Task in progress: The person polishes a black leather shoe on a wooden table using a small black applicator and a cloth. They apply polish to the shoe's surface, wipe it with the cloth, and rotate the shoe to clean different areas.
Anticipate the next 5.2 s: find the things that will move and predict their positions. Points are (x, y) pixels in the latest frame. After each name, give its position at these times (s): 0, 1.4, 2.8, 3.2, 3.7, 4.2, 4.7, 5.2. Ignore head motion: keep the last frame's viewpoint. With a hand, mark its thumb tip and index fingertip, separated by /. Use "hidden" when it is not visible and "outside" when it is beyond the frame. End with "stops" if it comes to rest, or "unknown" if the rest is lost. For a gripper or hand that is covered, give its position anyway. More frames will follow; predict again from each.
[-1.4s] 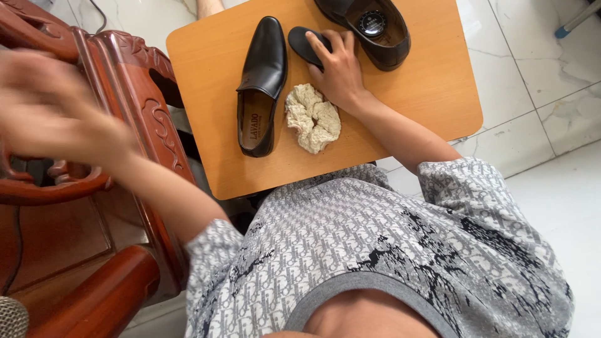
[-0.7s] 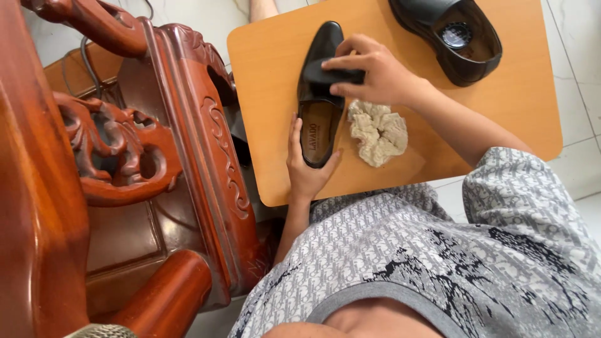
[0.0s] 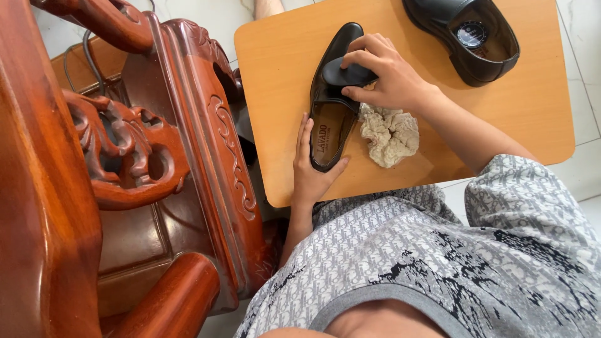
black oval polish applicator: (347, 73) (351, 67) (358, 63) (360, 61) (355, 77) (359, 72) (356, 55) (349, 82)
left hand: (347, 159)/(310, 119) (343, 157)/(308, 121) (339, 157)/(304, 131) (339, 159)/(303, 131) (336, 159)/(298, 131) (338, 160)/(293, 138) (332, 157)/(297, 143) (331, 159)/(297, 143)
right hand: (348, 89)/(345, 66) (343, 83)/(337, 62) (344, 80)/(341, 58) (348, 82)/(345, 59) (346, 91)/(343, 71) (346, 88)/(346, 64) (347, 77)/(342, 59) (343, 95)/(336, 78)

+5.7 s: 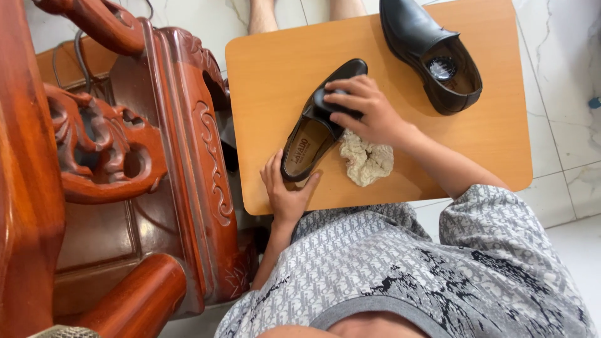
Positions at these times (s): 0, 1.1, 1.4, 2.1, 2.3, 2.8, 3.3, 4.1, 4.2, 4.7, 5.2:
black oval polish applicator: (338, 101) (344, 101) (339, 107) (340, 100) (343, 97) (345, 97) (362, 78) (358, 83) (349, 95) (346, 103) (361, 92)
left hand: (321, 173)/(282, 151) (318, 172)/(284, 148) (319, 171)/(284, 149) (318, 171)/(282, 149) (317, 172)/(282, 149) (314, 173)/(283, 150) (320, 170)/(290, 139) (321, 167)/(293, 137) (321, 167)/(293, 137) (325, 168)/(294, 140) (326, 170)/(294, 142)
right hand: (332, 111)/(326, 96) (339, 111)/(332, 95) (332, 116)/(326, 99) (334, 114)/(329, 96) (336, 111)/(331, 92) (341, 110)/(335, 91) (356, 85)/(353, 60) (343, 98)/(337, 80) (337, 107)/(330, 90) (335, 112)/(326, 94) (344, 105)/(339, 85)

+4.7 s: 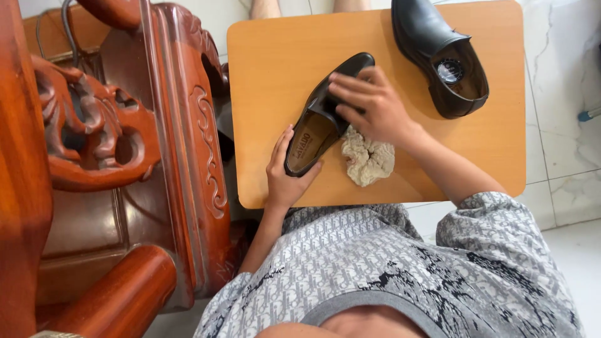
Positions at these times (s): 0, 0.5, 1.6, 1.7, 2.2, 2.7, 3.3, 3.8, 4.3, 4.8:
black oval polish applicator: (349, 96) (366, 85) (348, 87) (348, 87) (342, 102) (353, 86) (342, 97) (353, 85) (350, 90) (361, 83)
right hand: (338, 104)/(330, 84) (347, 97)/(344, 76) (337, 99)/(332, 81) (336, 101)/(330, 80) (333, 109)/(326, 89) (336, 99)/(331, 77) (331, 107)/(324, 86) (338, 94)/(334, 75) (339, 100)/(334, 81) (345, 92)/(346, 70)

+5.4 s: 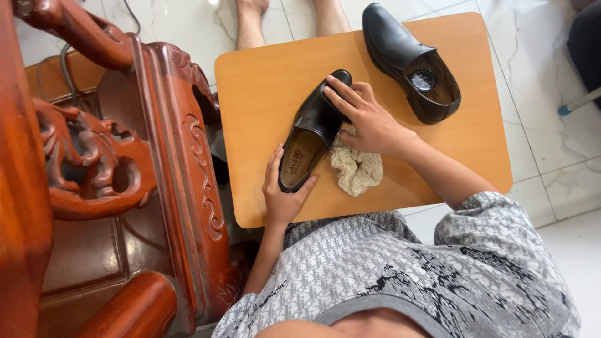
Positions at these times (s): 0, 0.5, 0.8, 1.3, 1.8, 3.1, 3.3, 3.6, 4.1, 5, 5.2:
black oval polish applicator: (341, 102) (341, 103) (339, 105) (338, 105) (362, 79) (370, 88) stops
crumpled cream cloth: (356, 164) (356, 164) (356, 164) (356, 164) (356, 164) (314, 123) (321, 108) (326, 98) (318, 117) stops
right hand: (344, 133)/(326, 87) (366, 125)/(329, 85) (354, 134)/(325, 91) (358, 125)/(328, 91) (367, 102)/(364, 61) (304, 131)/(295, 116) (308, 119)/(303, 108) (310, 109)/(307, 101) (309, 124)/(299, 116) (308, 132)/(298, 117) (310, 122)/(300, 116)

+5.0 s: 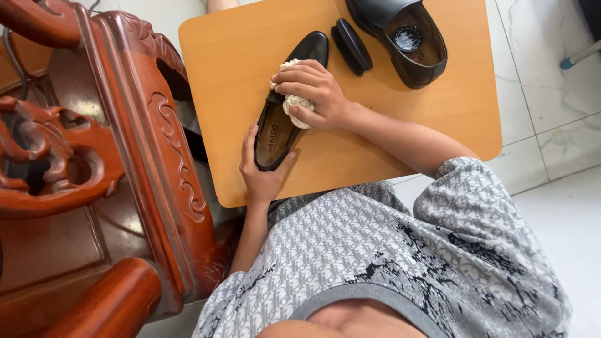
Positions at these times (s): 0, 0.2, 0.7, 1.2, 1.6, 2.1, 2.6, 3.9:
crumpled cream cloth: (296, 94) (298, 91) (304, 90) (305, 87) (305, 87) (305, 80) (299, 91) (300, 93)
left hand: (294, 151)/(257, 123) (293, 153)/(258, 126) (302, 151)/(265, 124) (301, 154)/(264, 128) (303, 156)/(265, 129) (301, 157)/(265, 129) (303, 156)/(264, 130) (304, 162)/(263, 134)
right hand: (288, 106)/(276, 90) (290, 95)/(279, 89) (289, 100)/(278, 89) (293, 95)/(282, 87) (291, 97)/(279, 88) (293, 88)/(281, 68) (292, 104)/(284, 87) (301, 114)/(288, 91)

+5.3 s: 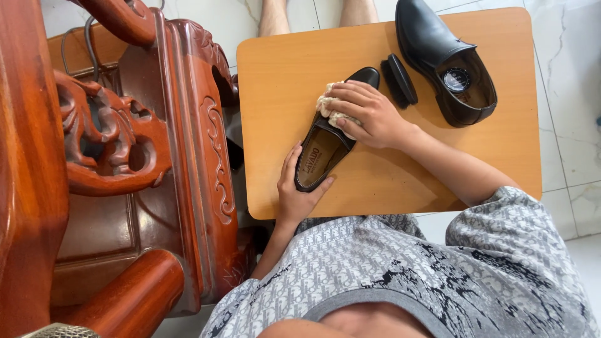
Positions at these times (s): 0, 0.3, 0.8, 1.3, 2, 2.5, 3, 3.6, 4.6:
crumpled cream cloth: (340, 109) (338, 112) (340, 111) (349, 95) (340, 108) (339, 106) (344, 99) (344, 97) (343, 102)
right hand: (337, 120)/(327, 104) (334, 121)/(325, 107) (336, 121)/(327, 107) (337, 106)/(331, 90) (334, 119)/(325, 104) (334, 116)/(325, 101) (335, 111)/(328, 96) (334, 111)/(326, 96) (337, 115)/(328, 99)

